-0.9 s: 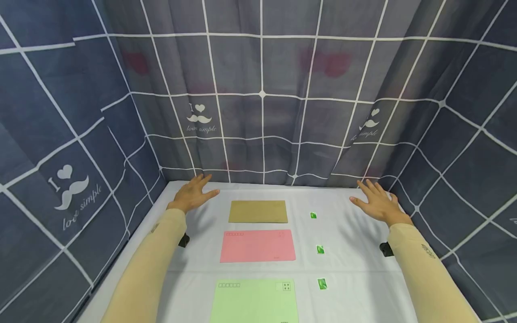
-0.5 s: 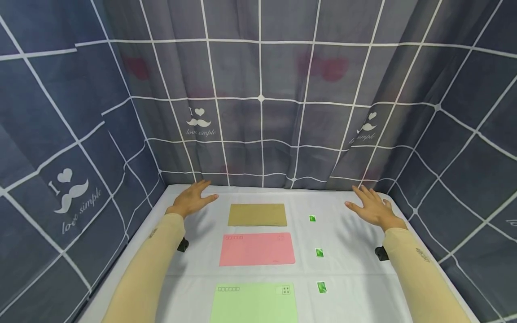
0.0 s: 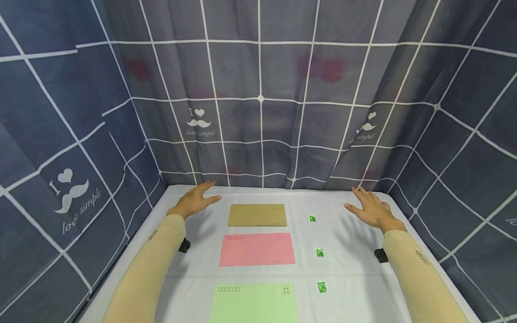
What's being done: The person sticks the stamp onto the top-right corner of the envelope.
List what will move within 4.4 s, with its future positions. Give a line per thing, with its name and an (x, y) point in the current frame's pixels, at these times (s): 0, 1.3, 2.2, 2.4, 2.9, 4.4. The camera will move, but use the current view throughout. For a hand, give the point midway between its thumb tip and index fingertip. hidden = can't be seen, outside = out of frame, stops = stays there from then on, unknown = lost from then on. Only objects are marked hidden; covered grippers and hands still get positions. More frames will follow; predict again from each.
left hand: (215, 190) (221, 194) (225, 201) (225, 202) (227, 202) (235, 210)

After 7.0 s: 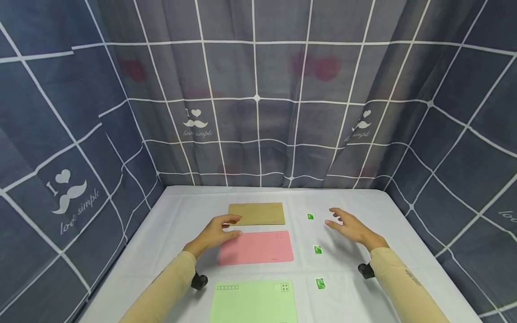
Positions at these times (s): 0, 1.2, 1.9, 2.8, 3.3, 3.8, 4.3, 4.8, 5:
left hand: (240, 228) (248, 243) (248, 256) (249, 266) (251, 272) (253, 276) (254, 278) (254, 281) (253, 284)
right hand: (327, 217) (328, 219) (326, 221) (324, 222) (323, 224) (321, 226) (321, 230) (319, 233) (320, 234)

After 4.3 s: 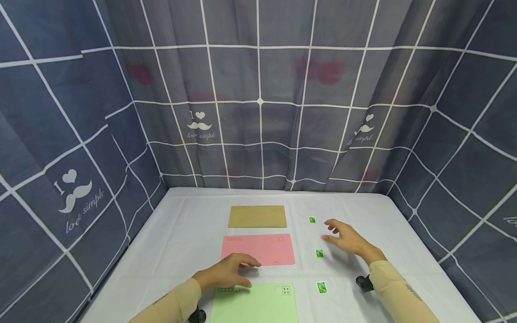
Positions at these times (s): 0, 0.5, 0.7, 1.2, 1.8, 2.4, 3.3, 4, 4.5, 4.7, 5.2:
left hand: (255, 280) (255, 283) (255, 286) (255, 291) stops
right hand: (323, 233) (321, 236) (321, 237) (321, 238) (320, 242) (321, 245) (321, 253) (323, 262) (324, 266) (324, 268) (324, 270)

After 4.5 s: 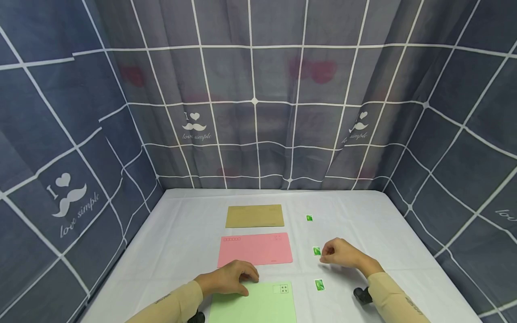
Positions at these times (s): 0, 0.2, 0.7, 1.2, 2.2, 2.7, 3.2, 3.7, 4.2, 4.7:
right hand: (322, 264) (322, 265) (321, 268) (321, 274) (321, 278) (321, 280) (320, 280) (320, 284) stops

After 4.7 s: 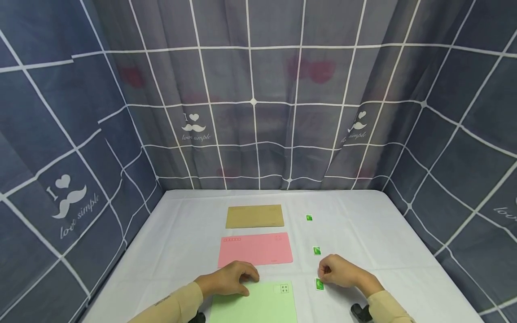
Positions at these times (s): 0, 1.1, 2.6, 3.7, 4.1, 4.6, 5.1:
green postage stamp: (319, 284) (313, 275) (291, 272) (281, 282) stops
right hand: (321, 284) (314, 275) (292, 272) (280, 281) stops

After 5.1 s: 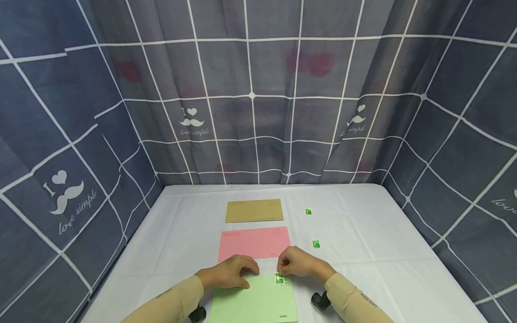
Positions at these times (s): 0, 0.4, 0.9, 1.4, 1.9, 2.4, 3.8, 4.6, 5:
right hand: (279, 277) (278, 278) (277, 279) (276, 278) (276, 278) (276, 278) (276, 300) (276, 305) (276, 304)

